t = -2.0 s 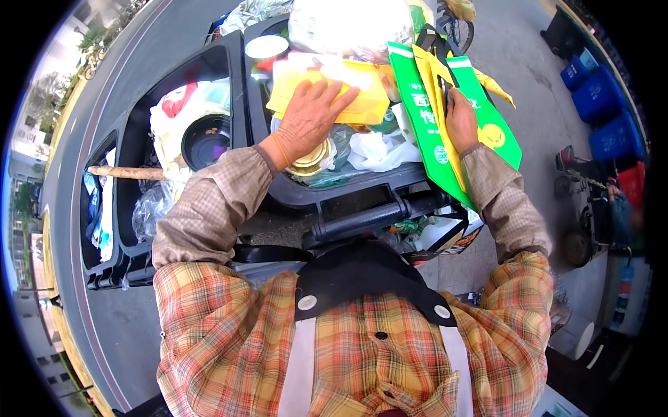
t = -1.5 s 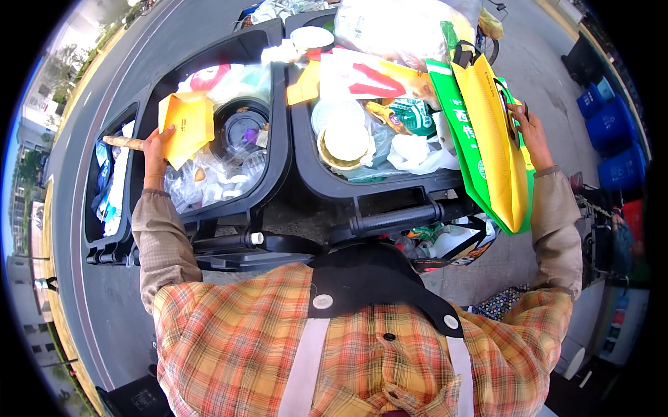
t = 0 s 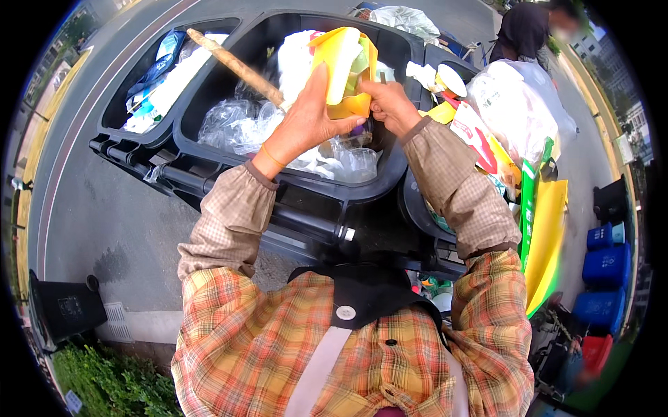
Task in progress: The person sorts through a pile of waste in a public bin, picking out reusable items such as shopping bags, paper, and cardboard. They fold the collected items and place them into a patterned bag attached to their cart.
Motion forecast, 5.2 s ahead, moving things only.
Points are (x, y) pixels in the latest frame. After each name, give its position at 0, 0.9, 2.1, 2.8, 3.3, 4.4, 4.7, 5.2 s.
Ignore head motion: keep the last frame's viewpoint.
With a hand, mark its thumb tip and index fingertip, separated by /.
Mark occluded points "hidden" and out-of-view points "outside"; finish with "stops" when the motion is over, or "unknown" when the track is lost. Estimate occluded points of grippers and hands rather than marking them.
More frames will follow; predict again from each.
yellow cardboard food box: (344, 69) (302, 87) (316, 57) (326, 51) (379, 41) (364, 100) (371, 112) (387, 63)
greasy brown paper liner: hidden hidden (338, 54) (333, 63) (236, 128) stops
light green and white wrapper: (358, 60) (264, 123) stops
left hand: (353, 103)/(332, 68) (265, 72)/(272, 63) (312, 74)/(320, 54) (303, 62)/(304, 57) (226, 101)/(235, 88) (330, 80)/(351, 74) (323, 70)/(352, 79) (371, 49)/(378, 40)
right hand: (361, 86)/(364, 92) (370, 75)/(353, 54) (354, 75)/(376, 65) (359, 72)/(383, 61) (425, 65)/(430, 65) (387, 84)/(390, 73) (407, 107)/(415, 94) (414, 139)/(404, 127)

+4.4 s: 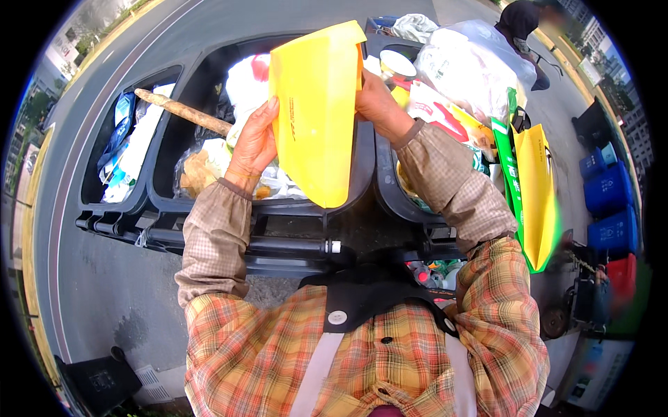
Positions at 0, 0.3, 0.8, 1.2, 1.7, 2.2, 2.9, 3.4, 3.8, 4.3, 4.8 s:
yellow cardboard food box: (316, 109) (326, 119) (326, 67) (367, 24) (548, 137) (517, 209) (516, 195) (520, 195) (524, 202) (517, 208) (514, 202)
stack of green and yellow tote bags: (529, 193) (529, 193) (529, 193) (529, 193) (529, 193) (539, 186) (518, 174) (519, 176) (528, 186) (529, 197) (528, 196)
black plastic bowl: (315, 131) (315, 131) (315, 131) (315, 131) (315, 131) (315, 131) (315, 131) (318, 130) (278, 65) (343, 135) (343, 135)
gold and white paper bowl: (421, 172) (421, 172) (421, 172) (421, 172) (421, 172) (421, 172) (421, 172) (421, 172) (421, 172) (421, 172) (442, 137)
left hand: (273, 104)/(292, 91) (262, 97)/(295, 95) (302, 60)/(308, 49) (320, 47)/(333, 38) (537, 70)/(541, 68) (506, 189)/(503, 184) (416, 193)/(425, 169) (296, 125)/(283, 119) (246, 66)/(250, 58) (354, 122)/(381, 92) (429, 149)/(445, 118)
right hand: (328, 90)/(330, 77) (354, 106)/(356, 92) (371, 135)/(357, 127) (363, 94)/(363, 57) (593, 134)/(580, 116) (524, 187)/(524, 170) (520, 181)/(516, 169) (518, 176)/(512, 168) (520, 187)/(517, 177) stops

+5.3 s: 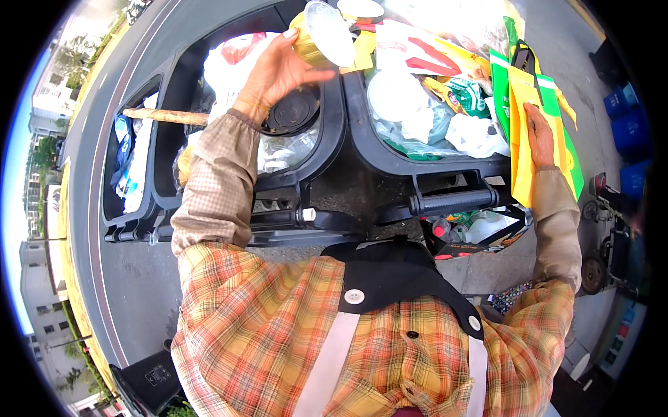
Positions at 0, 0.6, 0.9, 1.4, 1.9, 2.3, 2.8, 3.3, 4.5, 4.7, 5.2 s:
yellow cardboard food box: (530, 136) (527, 134) (527, 133) (529, 136) (529, 132) (529, 136) (530, 133) (525, 129) (527, 127) (521, 126) (518, 120)
gold and white paper bowl: (322, 36) (282, 86) (280, 97) (280, 97) hidden hidden hidden hidden hidden hidden hidden
round translucent plastic lid: (395, 96) (395, 96) (395, 96) (298, 68) (288, 100) (284, 101) (296, 107) (296, 116) (277, 124) (288, 114) (309, 112)
left hand: (294, 35)/(317, 26) (259, 77)/(262, 77) (341, 73)/(329, 67) (282, 63)/(279, 69) (277, 92)/(266, 105) (298, 97)/(275, 82) (314, 121)/(309, 94) (300, 140)/(304, 99) (306, 121)/(300, 115) (290, 92)/(287, 89) (525, 131)/(518, 134)
right hand: (528, 119)/(526, 105) (527, 115)/(525, 101) (528, 116)/(525, 103) (529, 117)/(526, 103) (530, 116)/(526, 102) (528, 116)/(525, 103) (528, 118)/(526, 104) (525, 113)/(522, 101) (526, 111)/(523, 99) (532, 106)/(530, 97) (522, 100)/(519, 96)

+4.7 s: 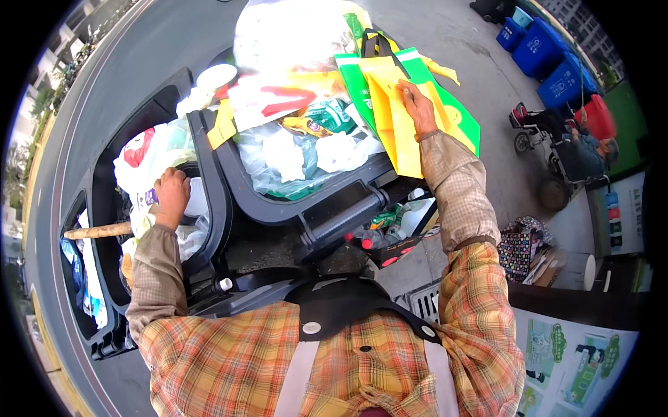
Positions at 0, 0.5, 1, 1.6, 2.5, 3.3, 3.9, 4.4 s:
yellow cardboard food box: (402, 115) (393, 112) (406, 118) (407, 110) (460, 165) (386, 101) (393, 125) (390, 117)
stack of green and yellow tote bags: (417, 102) (424, 108) (437, 131) (444, 140) (459, 163) (434, 138) (425, 130) (425, 138)
left hand: (189, 176)/(186, 174) (396, 121)/(395, 126) (393, 139)/(396, 128) (397, 124)/(392, 113) (441, 192)/(431, 167) (385, 109)/(378, 108) (403, 138)/(397, 123) (408, 131)/(400, 126)
right hand: (405, 91)/(401, 83) (392, 90)/(390, 88) (494, 124)/(493, 124) (469, 189)/(464, 177) (487, 185)/(475, 176) (458, 147)/(459, 143) (427, 111)/(431, 106) (439, 108)/(446, 111)

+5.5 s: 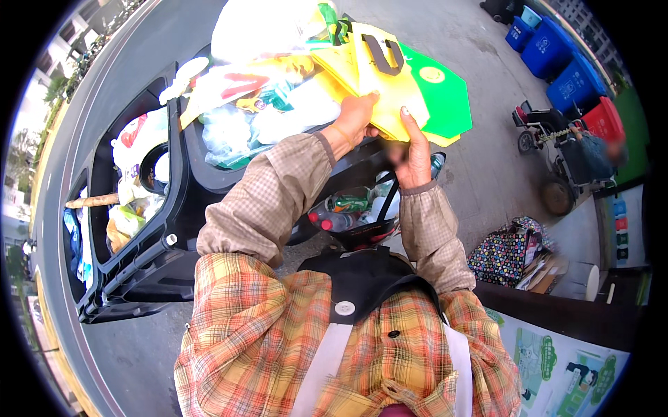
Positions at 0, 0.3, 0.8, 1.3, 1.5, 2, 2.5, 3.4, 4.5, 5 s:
yellow cardboard food box: (344, 75) (346, 62) (461, 104) (512, 138) (510, 147) (497, 126) (537, 156) (545, 184) (514, 264) (518, 269)
stack of green and yellow tote bags: (397, 83) (409, 70) (514, 131) (529, 179) (544, 188) (519, 176) (540, 199) (538, 201) (514, 276) (518, 275)
left hand: (377, 91)/(383, 102) (353, 88)/(347, 89) (307, 58)/(308, 39) (502, 198)/(498, 184) (527, 193)/(526, 176) (504, 163)/(507, 151) (529, 168)/(529, 167) (539, 191)/(536, 184) (515, 242)/(509, 234) (517, 236)/(516, 236)
right hand: (407, 113)/(399, 115) (416, 109)/(417, 106) (508, 205)/(509, 195) (515, 235)/(516, 228) (515, 241)/(521, 236) (494, 243)/(497, 239) (558, 223)/(552, 218) (545, 209)/(543, 209) (516, 282)/(514, 287) (519, 285)/(518, 289)

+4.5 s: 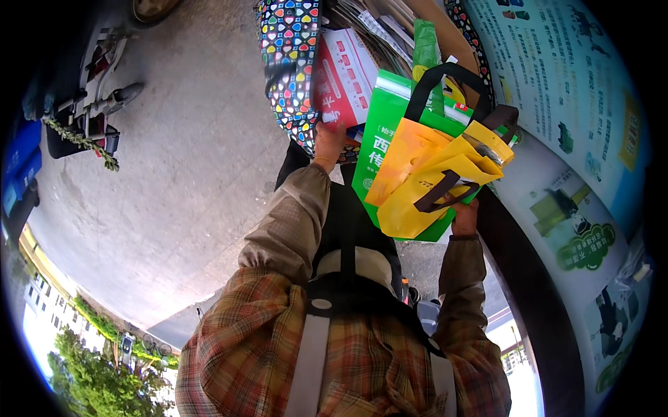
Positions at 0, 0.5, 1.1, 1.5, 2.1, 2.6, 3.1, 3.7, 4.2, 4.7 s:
yellow cardboard food box: (402, 158) (411, 150) (368, 136) (374, 138) (424, 170) (471, 128) (437, 70) (423, 35) (380, 64) (344, 92)
stack of green and yellow tote bags: (428, 167) (425, 155) (386, 140) (390, 144) (442, 186) (483, 151) (465, 106) (453, 61) (392, 65) (386, 104)
black bag with colorful heart pattern: (350, 78) (346, 66) (351, 24) (348, 33) (364, 64) (336, 75) (325, 97) (341, 87) (350, 92) (356, 91)
red and white printed card: (344, 78) (336, 84) (311, 136) hidden hidden hidden hidden hidden hidden hidden
left hand: (343, 121)/(328, 128) (322, 102)/(319, 99) (327, 150)/(334, 129) (337, 168)/(349, 155) (406, 170)/(411, 160) (262, 117)/(256, 116) (310, 125)/(306, 116) (383, 32)/(381, 35) (304, 77)/(297, 86) (344, 25)/(349, 26)
right hand: (446, 196)/(451, 184) (452, 191)/(456, 171) (425, 162)/(423, 138) (431, 166)/(432, 144) (458, 220)/(467, 201) (486, 199)/(503, 186) (459, 153)/(485, 137) (464, 98)/(471, 82) (411, 88)/(413, 79) (416, 113)/(416, 98)

